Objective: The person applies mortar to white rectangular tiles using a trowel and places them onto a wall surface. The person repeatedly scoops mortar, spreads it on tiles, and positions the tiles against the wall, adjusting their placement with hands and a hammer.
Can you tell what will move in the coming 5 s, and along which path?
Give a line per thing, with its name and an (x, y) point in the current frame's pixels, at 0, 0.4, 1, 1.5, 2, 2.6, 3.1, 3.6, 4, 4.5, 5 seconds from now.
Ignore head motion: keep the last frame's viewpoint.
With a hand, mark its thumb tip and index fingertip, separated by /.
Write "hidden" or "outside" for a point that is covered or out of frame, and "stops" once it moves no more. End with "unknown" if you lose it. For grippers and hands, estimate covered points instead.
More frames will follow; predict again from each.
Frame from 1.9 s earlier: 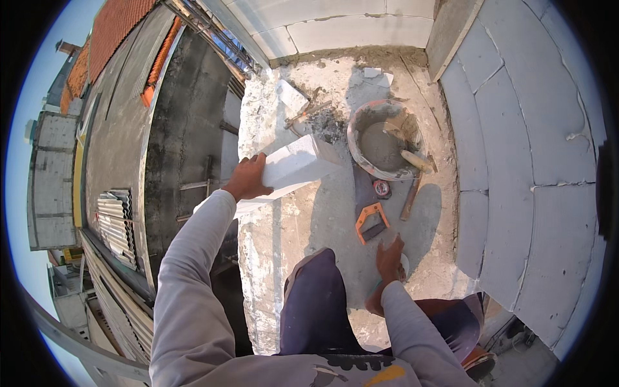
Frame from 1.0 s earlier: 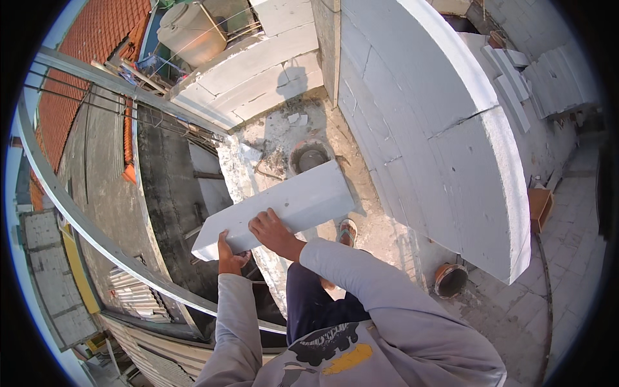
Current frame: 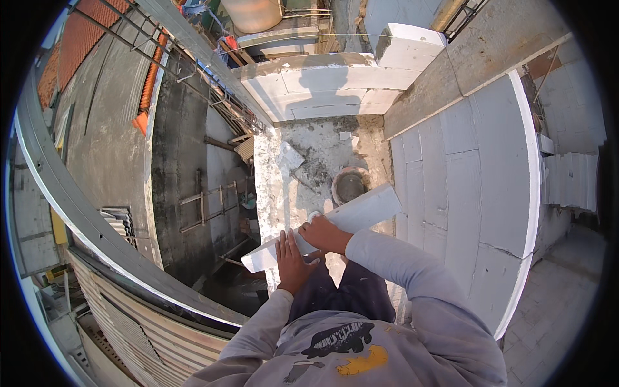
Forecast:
large white concrete block: (324, 228) (317, 204) (285, 245) (283, 234) (274, 223) (273, 210) (275, 205) (275, 201) (274, 200) (271, 197) (273, 189)
wooden-handled trowel: (361, 176) (361, 176) (366, 203) (295, 84) (262, 68) (261, 69) (265, 80) (296, 84) (327, 83) (358, 81) (346, 79)
left hand: (318, 260)/(291, 232) (299, 248)/(285, 231) (288, 271)/(269, 265) (296, 269)/(274, 268) (290, 258)/(267, 257) (284, 244)/(263, 244) (283, 241)/(262, 238) (283, 236)/(262, 233) (280, 234)/(260, 230) (274, 231)/(254, 226) (274, 223)/(256, 217)
right hand: (317, 247)/(306, 231) (324, 216)/(324, 207) (374, 217)/(377, 210) (311, 102)/(312, 88) (275, 69)/(273, 60) (279, 64)/(273, 56) (271, 84)/(276, 76) (296, 90)/(302, 83) (335, 91)/(338, 82) (365, 93)/(368, 85) (353, 88)/(339, 88)

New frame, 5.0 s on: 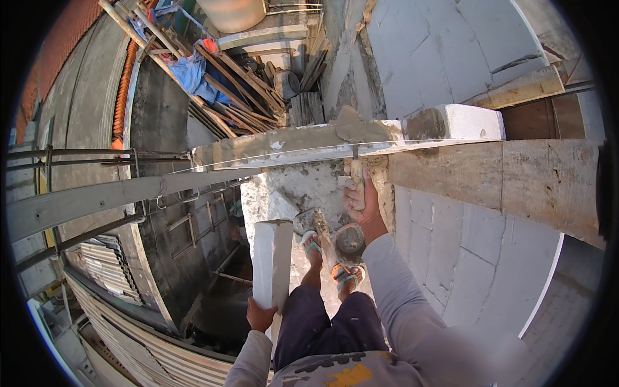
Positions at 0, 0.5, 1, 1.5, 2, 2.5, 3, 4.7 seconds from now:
wooden-handled trowel: (355, 143) (343, 164) (391, 127) (315, 136) (241, 155) (225, 151) (255, 153) (312, 172)
right hand: (367, 169)/(349, 170) (375, 189)/(376, 172) (417, 156)/(409, 133) (349, 152)/(341, 133) (260, 187)/(261, 166) (245, 162)/(240, 149) (279, 181)/(279, 162) (334, 194)/(327, 179)

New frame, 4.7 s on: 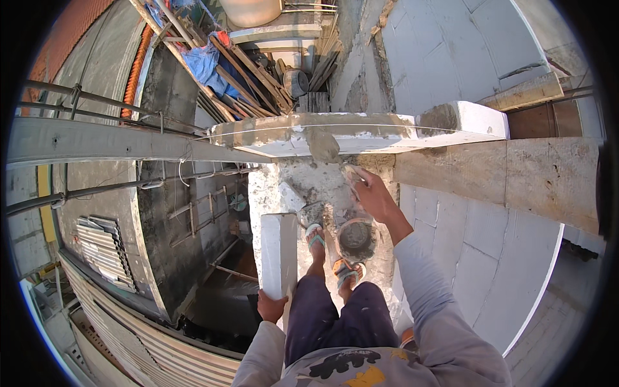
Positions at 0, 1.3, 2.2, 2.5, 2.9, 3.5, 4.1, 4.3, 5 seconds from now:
large white concrete block: (279, 259) (284, 258) (305, 254) (304, 251) (261, 244) (250, 276) (263, 279) (275, 283) (282, 285)
wooden-handled trowel: (332, 157) (391, 189) (350, 227) (357, 230) (362, 243) (354, 246) (362, 245) (349, 204) (266, 132)
left hand: (287, 298)/(265, 292) (281, 298)/(262, 287) (291, 293)/(276, 276) (285, 291)/(271, 271) (255, 288)/(242, 264) (243, 293)/(234, 282) (266, 299)/(249, 294) (279, 304)/(260, 299) (298, 321)/(277, 319)
right hand: (351, 180)/(345, 166) (387, 226)/(392, 205) (369, 249)/(361, 231) (367, 233)/(367, 228) (362, 256)/(365, 249) (355, 257)/(357, 257) (374, 260)/(373, 253) (373, 233)/(369, 219) (296, 142)/(284, 129)

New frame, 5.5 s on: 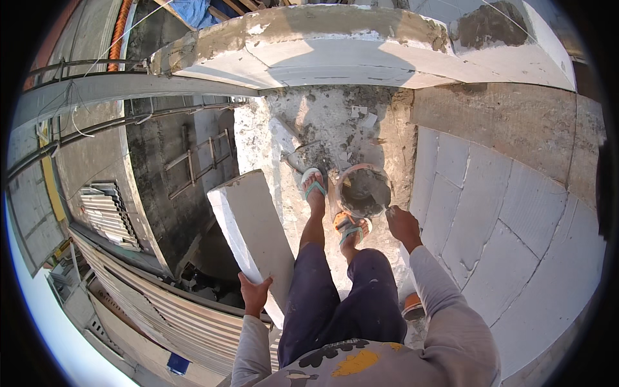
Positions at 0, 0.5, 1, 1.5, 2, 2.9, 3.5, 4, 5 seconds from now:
large white concrete block: (253, 240) (263, 250) (269, 245) (260, 232) (253, 223) (266, 233) (272, 236) (258, 228) (269, 233)
wooden-handled trowel: (375, 198) (367, 200) (266, 34) (229, 60) (426, 69) (366, 198) (366, 48) (394, 114) (289, 47)
left hand: (272, 277)/(252, 271) (275, 284)/(256, 278) (283, 290)/(260, 283) (274, 277)/(250, 270) (265, 269)/(242, 260) (269, 271)/(248, 262) (278, 280)/(253, 272) (272, 274)/(249, 267) (282, 279)/(258, 271)
right hand: (386, 211)/(391, 205) (381, 213)/(381, 208) (328, 88)/(314, 53) (278, 96)/(259, 65) (415, 122)/(431, 91) (375, 212)/(375, 208) (382, 106)/(380, 70) (388, 160)/(404, 132) (328, 99)/(314, 60)

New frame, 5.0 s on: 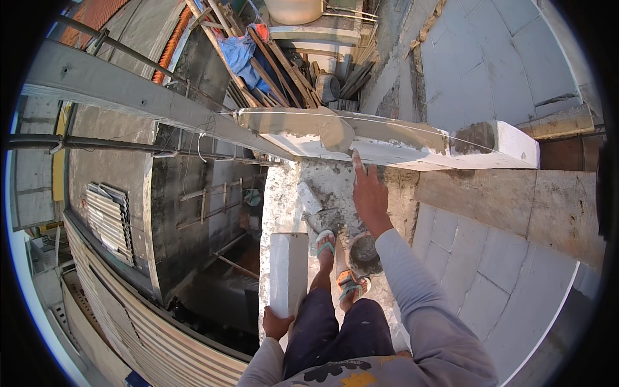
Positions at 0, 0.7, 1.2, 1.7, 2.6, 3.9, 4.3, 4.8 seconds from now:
large white concrete block: (288, 279) (282, 282) (285, 288) (288, 284) (280, 287) hidden hidden (390, 30)
wooden-handled trowel: (340, 140) (372, 261) (371, 257) (473, 167) (386, 264) hidden hidden hidden
right hand: (361, 182)/(357, 154) (373, 274)/(378, 271) (376, 272)/(381, 266) (468, 197)/(464, 203) (392, 272)/(394, 274) unknown

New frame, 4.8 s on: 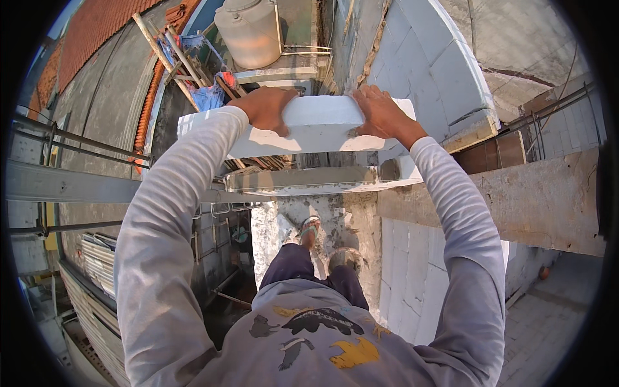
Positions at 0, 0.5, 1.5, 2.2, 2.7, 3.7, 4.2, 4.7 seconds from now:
large white concrete block: (309, 124) (312, 151) (313, 167) (312, 171) (300, 175) (293, 162) (279, 163) (288, 148)
left hand: (282, 133)/(292, 99) (286, 165)/(290, 134) (287, 183)/(293, 152) (288, 189)/(296, 156) (293, 190)/(301, 163) (261, 214)/(251, 207) (231, 218)/(222, 213) (233, 204)/(221, 194)
right hand: (357, 132)/(353, 94) (348, 164)/(345, 131) (343, 179)/(343, 149) (344, 184)/(343, 154) (352, 189)/(347, 157) (362, 170)/(348, 143) (310, 174)/(292, 143) (324, 170)/(302, 134)

